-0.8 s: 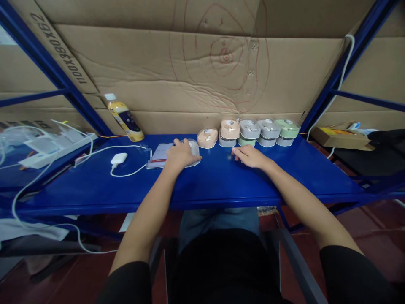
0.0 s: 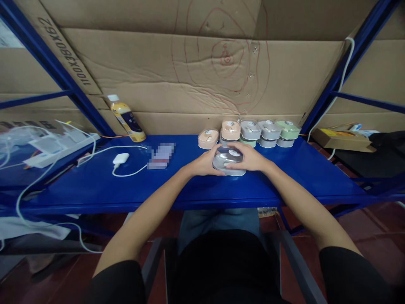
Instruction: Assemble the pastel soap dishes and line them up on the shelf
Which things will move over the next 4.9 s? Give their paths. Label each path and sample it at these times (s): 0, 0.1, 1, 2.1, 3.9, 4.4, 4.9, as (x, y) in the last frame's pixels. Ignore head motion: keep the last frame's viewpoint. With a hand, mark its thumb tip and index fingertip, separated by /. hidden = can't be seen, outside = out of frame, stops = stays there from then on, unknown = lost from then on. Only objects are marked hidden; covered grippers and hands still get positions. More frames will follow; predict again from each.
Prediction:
grey soap dish: (228, 162) (228, 163) (219, 149) (231, 161) (231, 163) (228, 161) (227, 161)
clear soap dish lid: (229, 155) (233, 149) (249, 142) (232, 155) (231, 157) stops
cream soap dish base: (232, 173) (230, 171) (227, 163) (227, 163) hidden hidden hidden
left hand: (225, 176)/(226, 147) (225, 174)/(226, 148) (217, 154)/(216, 153) (224, 174)/(223, 138) unknown
right hand: (226, 169)/(223, 147) (230, 160)/(230, 143) (241, 144)/(243, 143) (228, 170)/(225, 151) (225, 164)/(227, 152) (237, 178)/(229, 150) (236, 176)/(225, 147)

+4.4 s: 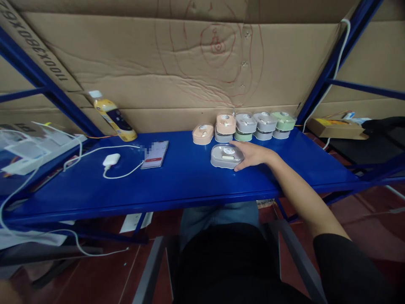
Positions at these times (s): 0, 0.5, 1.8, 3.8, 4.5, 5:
peach soap dish: (203, 134) (203, 134) (203, 134) (181, 141) stops
grey soap dish: (226, 156) (225, 156) (204, 125) (178, 127) stops
green soap dish: (283, 121) (283, 121) (283, 121) (257, 124) (257, 123) (253, 114)
grey soap dish: (282, 134) (282, 134) (282, 134) (256, 137) (255, 131) (255, 131)
grey soap dish: (265, 122) (265, 122) (265, 122) (237, 124) stops
grey soap dish: (264, 135) (264, 135) (264, 135) (236, 138) stops
grey soap dish: (246, 123) (246, 123) (246, 123) (217, 126) stops
green soap dish: (244, 137) (244, 137) (244, 137) (218, 140) stops
peach soap dish: (225, 124) (225, 124) (225, 124) (197, 126) stops
grey soap dish: (223, 138) (223, 138) (223, 138) (198, 140) stops
clear soap dish lid: (227, 152) (225, 151) (203, 122) (178, 123) hidden hidden
clear soap dish lid: hidden hidden hidden hidden (256, 119) (254, 109)
right hand: (236, 173)/(226, 145) (234, 171)/(222, 142) (311, 116)/(296, 118) unknown

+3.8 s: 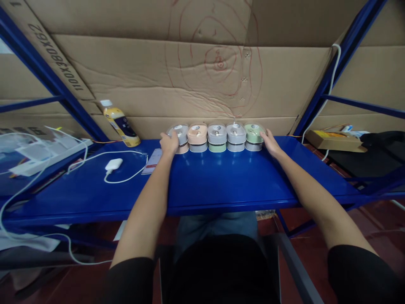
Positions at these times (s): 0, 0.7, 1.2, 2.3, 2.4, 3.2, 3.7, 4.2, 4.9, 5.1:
green soap dish: (254, 133) (255, 132) (251, 125) (225, 169) (225, 169) (221, 162) (213, 152) (193, 152) (217, 162) (217, 162)
clear soap dish lid: hidden (255, 129) (252, 120) (226, 158) (230, 158) (248, 155) (246, 160) (244, 160) (247, 157) (247, 150)
left hand: (175, 131)/(169, 134) (225, 153)/(222, 156) (220, 151)/(215, 144) (223, 171)/(222, 148) (225, 170)/(222, 147) (219, 172)/(222, 164) (212, 160)/(209, 158) (195, 160)/(192, 156) (216, 175)/(214, 152) (217, 176)/(214, 151)

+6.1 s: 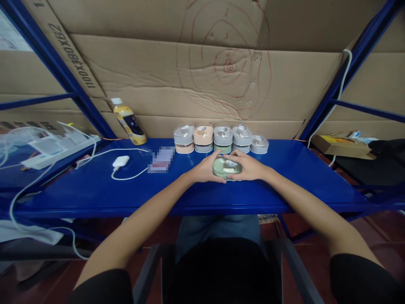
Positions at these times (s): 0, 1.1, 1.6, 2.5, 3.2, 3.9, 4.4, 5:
green soap dish: (227, 168) (217, 160) (214, 159) (207, 157) stops
grey soap dish: (259, 144) (258, 145) (263, 151) (238, 177) (239, 171) (231, 160) (241, 178) (239, 174)
clear soap dish lid: (228, 165) (217, 156) (214, 155) hidden hidden hidden hidden hidden
clear soap dish lid: hidden (258, 141) (263, 148) (243, 167) (254, 154) (254, 156) (252, 156) (239, 169)
left hand: (226, 184)/(224, 150) (218, 171)/(220, 153) (213, 165)/(214, 152) (234, 194)/(234, 156) (232, 181)/(238, 172) (226, 173)/(229, 163) (235, 194)/(240, 172) (235, 191)/(228, 152)
right hand: (228, 179)/(220, 156) (253, 150)/(256, 139) (254, 152)/(266, 144) (252, 184)/(236, 160) (252, 162)/(249, 153) (253, 166)/(251, 154) (252, 166)/(250, 154) (244, 187)/(232, 163)

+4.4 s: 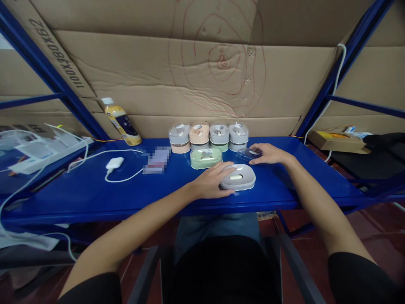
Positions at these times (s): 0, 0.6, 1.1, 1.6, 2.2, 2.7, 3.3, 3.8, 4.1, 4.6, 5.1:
green soap dish: (206, 157) (206, 157) (206, 157) (207, 157) (228, 171) (228, 164) (228, 164) (229, 162) (239, 164) (278, 154) (278, 145)
grey soap dish: (238, 177) (234, 172) (234, 173) (239, 164) (232, 156) (270, 136) (256, 142) (257, 139) stops
clear soap dish lid: (249, 154) (237, 167) (236, 168) (239, 159) (231, 151) (270, 132) (256, 139) hidden hidden hidden hidden
left hand: (233, 192)/(237, 170) (233, 190)/(224, 150) (234, 188)/(228, 154) (203, 151)/(191, 147) (224, 172)/(218, 152) (223, 171)/(223, 153) (222, 171)/(220, 153) (217, 166)/(214, 166) stops
right hand: (249, 164)/(248, 152) (242, 185)/(229, 161) (241, 186)/(227, 161) (244, 177)/(233, 151) (231, 169)/(230, 141) (265, 137)/(278, 132) (258, 137)/(265, 135) (234, 159)/(232, 149) (230, 169)/(230, 161) (270, 151)/(270, 146) (271, 144)/(281, 141)

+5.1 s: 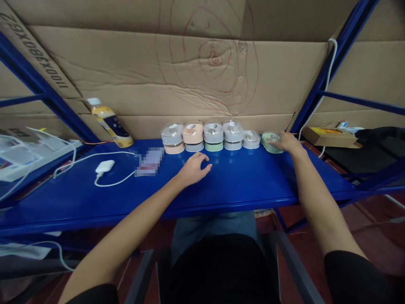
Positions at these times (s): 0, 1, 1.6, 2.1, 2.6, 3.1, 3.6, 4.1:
grey soap dish: (233, 131) (234, 132) (214, 154) (219, 163) (219, 163) (209, 153) (209, 154) (218, 164)
clear soap dish lid: hidden (234, 128) (215, 149) (220, 158) (240, 139) (239, 142) (241, 142) (241, 139)
left hand: (211, 165)/(209, 163) (211, 165)/(209, 163) (206, 150)/(213, 151) (221, 178)/(213, 147) (216, 172)/(219, 162) (208, 160)/(208, 156) (207, 161)/(207, 157) (217, 175)/(216, 161)
right hand: (266, 142)/(276, 138) (233, 142)/(230, 127) (231, 159)/(219, 140) (220, 176)/(212, 150) (232, 147)/(235, 134) (233, 152)/(235, 139) (236, 153)/(236, 141) (234, 150)/(236, 134)

